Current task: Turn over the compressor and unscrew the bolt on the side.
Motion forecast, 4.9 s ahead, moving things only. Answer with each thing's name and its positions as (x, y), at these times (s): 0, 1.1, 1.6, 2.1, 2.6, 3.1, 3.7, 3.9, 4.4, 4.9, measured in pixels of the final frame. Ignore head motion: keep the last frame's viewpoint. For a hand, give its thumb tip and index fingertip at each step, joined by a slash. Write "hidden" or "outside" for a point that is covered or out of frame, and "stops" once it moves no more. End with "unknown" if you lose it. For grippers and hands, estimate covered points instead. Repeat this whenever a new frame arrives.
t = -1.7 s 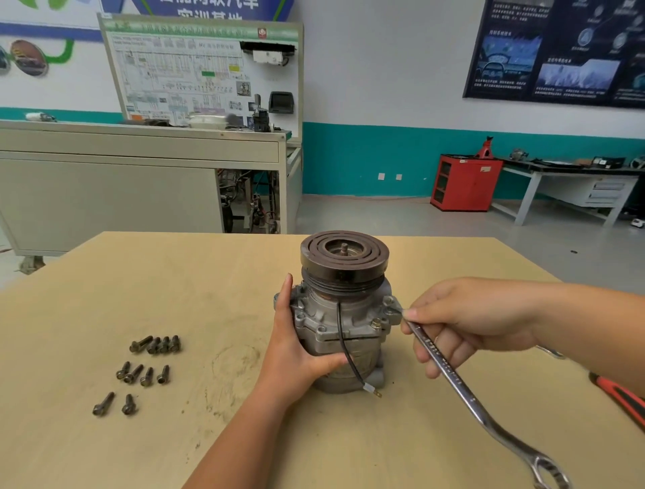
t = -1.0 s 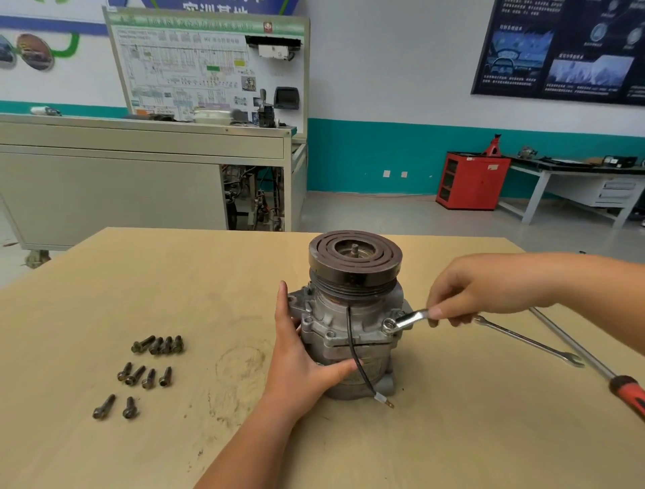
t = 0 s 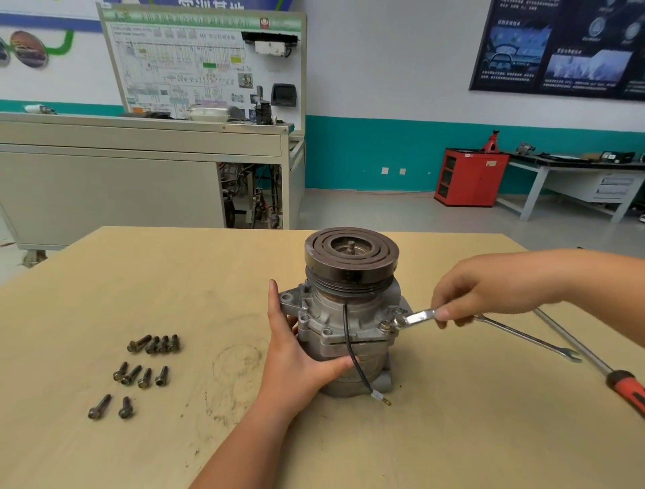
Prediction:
long offset ring wrench: (425, 316) (477, 380) (409, 316) (484, 386) (417, 305) (465, 392) (428, 317) (469, 388) (484, 393) (412, 307)
right hand: (424, 312)/(435, 327) (414, 316)/(420, 339) (404, 315)/(423, 329) (405, 320)/(415, 344) (415, 302)/(427, 311) (395, 321)/(402, 345) (420, 311)/(437, 324) (414, 323)/(428, 346) (399, 325)/(413, 350) (410, 302)/(425, 314)

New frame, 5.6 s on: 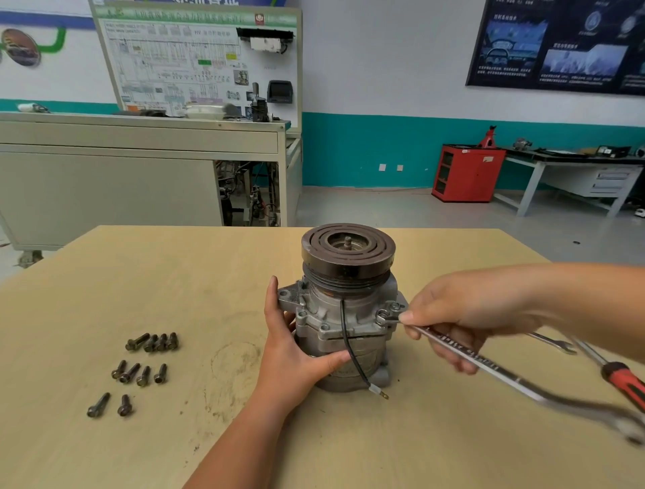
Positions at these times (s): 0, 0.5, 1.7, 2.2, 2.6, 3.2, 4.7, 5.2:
long offset ring wrench: (489, 368) (462, 374) (455, 389) (408, 305) (477, 378) (366, 408) (465, 369) (483, 306)
right hand: (394, 315)/(415, 340) (416, 311)/(425, 337) (400, 322)/(407, 346) (405, 303)/(419, 318) (425, 321)/(436, 337) (386, 347)/(362, 390) (392, 323)/(431, 359) (432, 299)/(450, 312)

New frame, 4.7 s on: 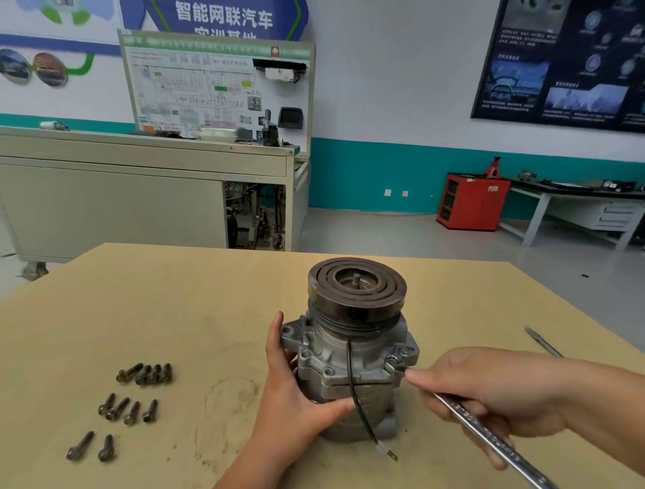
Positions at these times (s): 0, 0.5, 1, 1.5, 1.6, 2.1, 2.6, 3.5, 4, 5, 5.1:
long offset ring wrench: (486, 437) (501, 357) (462, 440) (422, 356) (416, 346) (463, 447) (507, 378) (457, 448) (514, 397) (477, 450) (483, 443)
right hand: (402, 376)/(446, 420) (444, 345)/(464, 361) (404, 363)/(402, 391) (415, 353)/(452, 374) (410, 341)/(436, 349) (423, 378)/(428, 403) (419, 359)/(448, 387) (410, 374)/(406, 400) (421, 366)/(441, 395) (409, 369)/(416, 401) (408, 368)/(417, 403)

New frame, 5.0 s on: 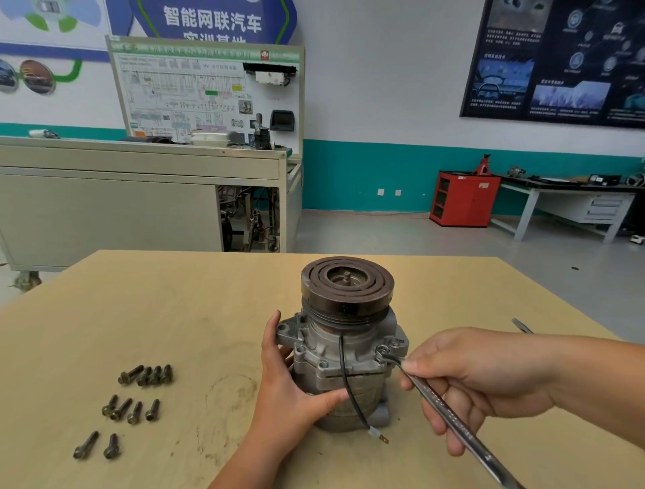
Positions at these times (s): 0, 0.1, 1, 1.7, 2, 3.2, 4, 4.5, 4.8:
long offset ring wrench: (460, 430) (465, 423) (454, 433) (484, 351) (480, 374) (481, 375) (485, 350) (432, 413) (435, 431)
right hand: (398, 359)/(404, 388) (397, 358)/(405, 390) (401, 363)/(408, 390) (408, 342)/(441, 361) (426, 342)/(434, 364) (428, 344)/(444, 362) (410, 343)/(437, 355) (403, 353)/(404, 369) (386, 361)/(386, 385)

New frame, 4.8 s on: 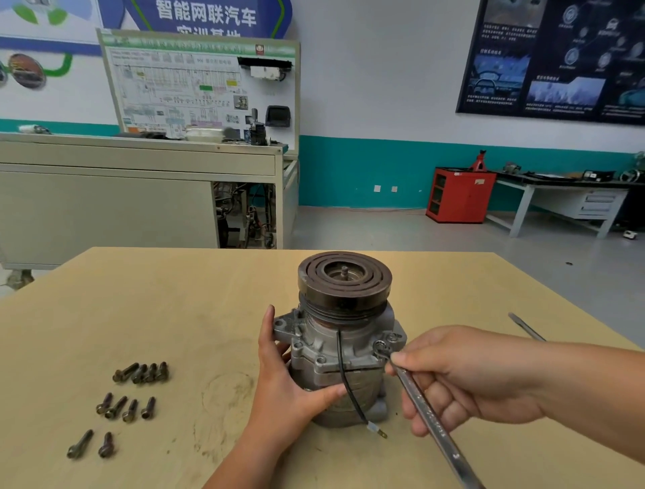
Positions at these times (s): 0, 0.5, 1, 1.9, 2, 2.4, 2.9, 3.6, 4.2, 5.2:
long offset ring wrench: (433, 424) (473, 320) (470, 417) (475, 415) (482, 404) (404, 336) (479, 405) (408, 329) (491, 400) (380, 452)
left hand: (356, 393)/(275, 301) (352, 390)/(274, 302) (353, 391)/(274, 302) (352, 391)/(276, 304) (352, 391)/(276, 304) (355, 391)/(278, 302) (354, 391)/(281, 303) (353, 392)/(281, 303) (354, 393)/(280, 304) (370, 370)/(368, 336)
right hand: (385, 356)/(384, 379) (416, 322)/(429, 336) (395, 355)/(400, 381) (402, 348)/(414, 372) (403, 344)/(415, 368) (403, 335)/(427, 343) (411, 348)/(426, 373) (407, 326)/(417, 340) (398, 346)/(413, 369) (369, 398)/(374, 412)

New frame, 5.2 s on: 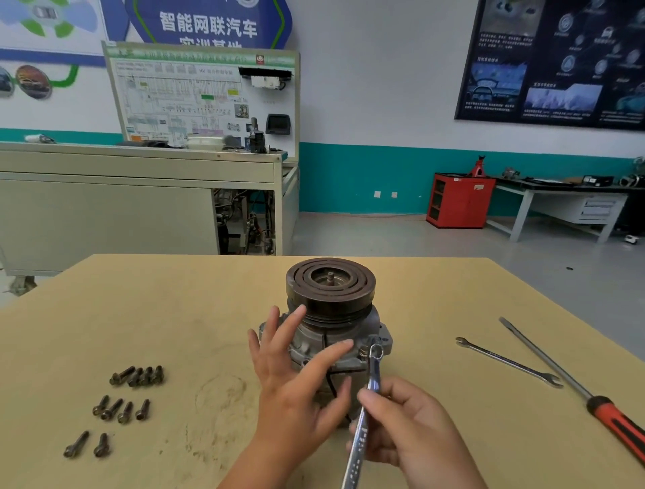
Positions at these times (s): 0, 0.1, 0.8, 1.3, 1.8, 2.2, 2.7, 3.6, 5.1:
long offset ring wrench: (358, 449) (351, 441) (388, 410) (436, 327) (472, 397) (448, 410) (424, 317) (444, 328) (422, 313)
left hand: (352, 371)/(349, 338) (362, 362)/(356, 334) (365, 350)/(360, 337) (360, 360)/(362, 339) (343, 357)/(347, 332) (354, 371)/(356, 331) (356, 374)/(351, 331) (345, 367)/(325, 323) (341, 364)/(321, 321)
right hand: (350, 398)/(353, 411) (344, 387)/(348, 405) (362, 412)/(358, 370) (430, 326)/(421, 331) (452, 391)/(434, 374) (408, 382)/(388, 377) (415, 311)/(412, 315) (432, 325)/(413, 337) (398, 301)/(401, 320)

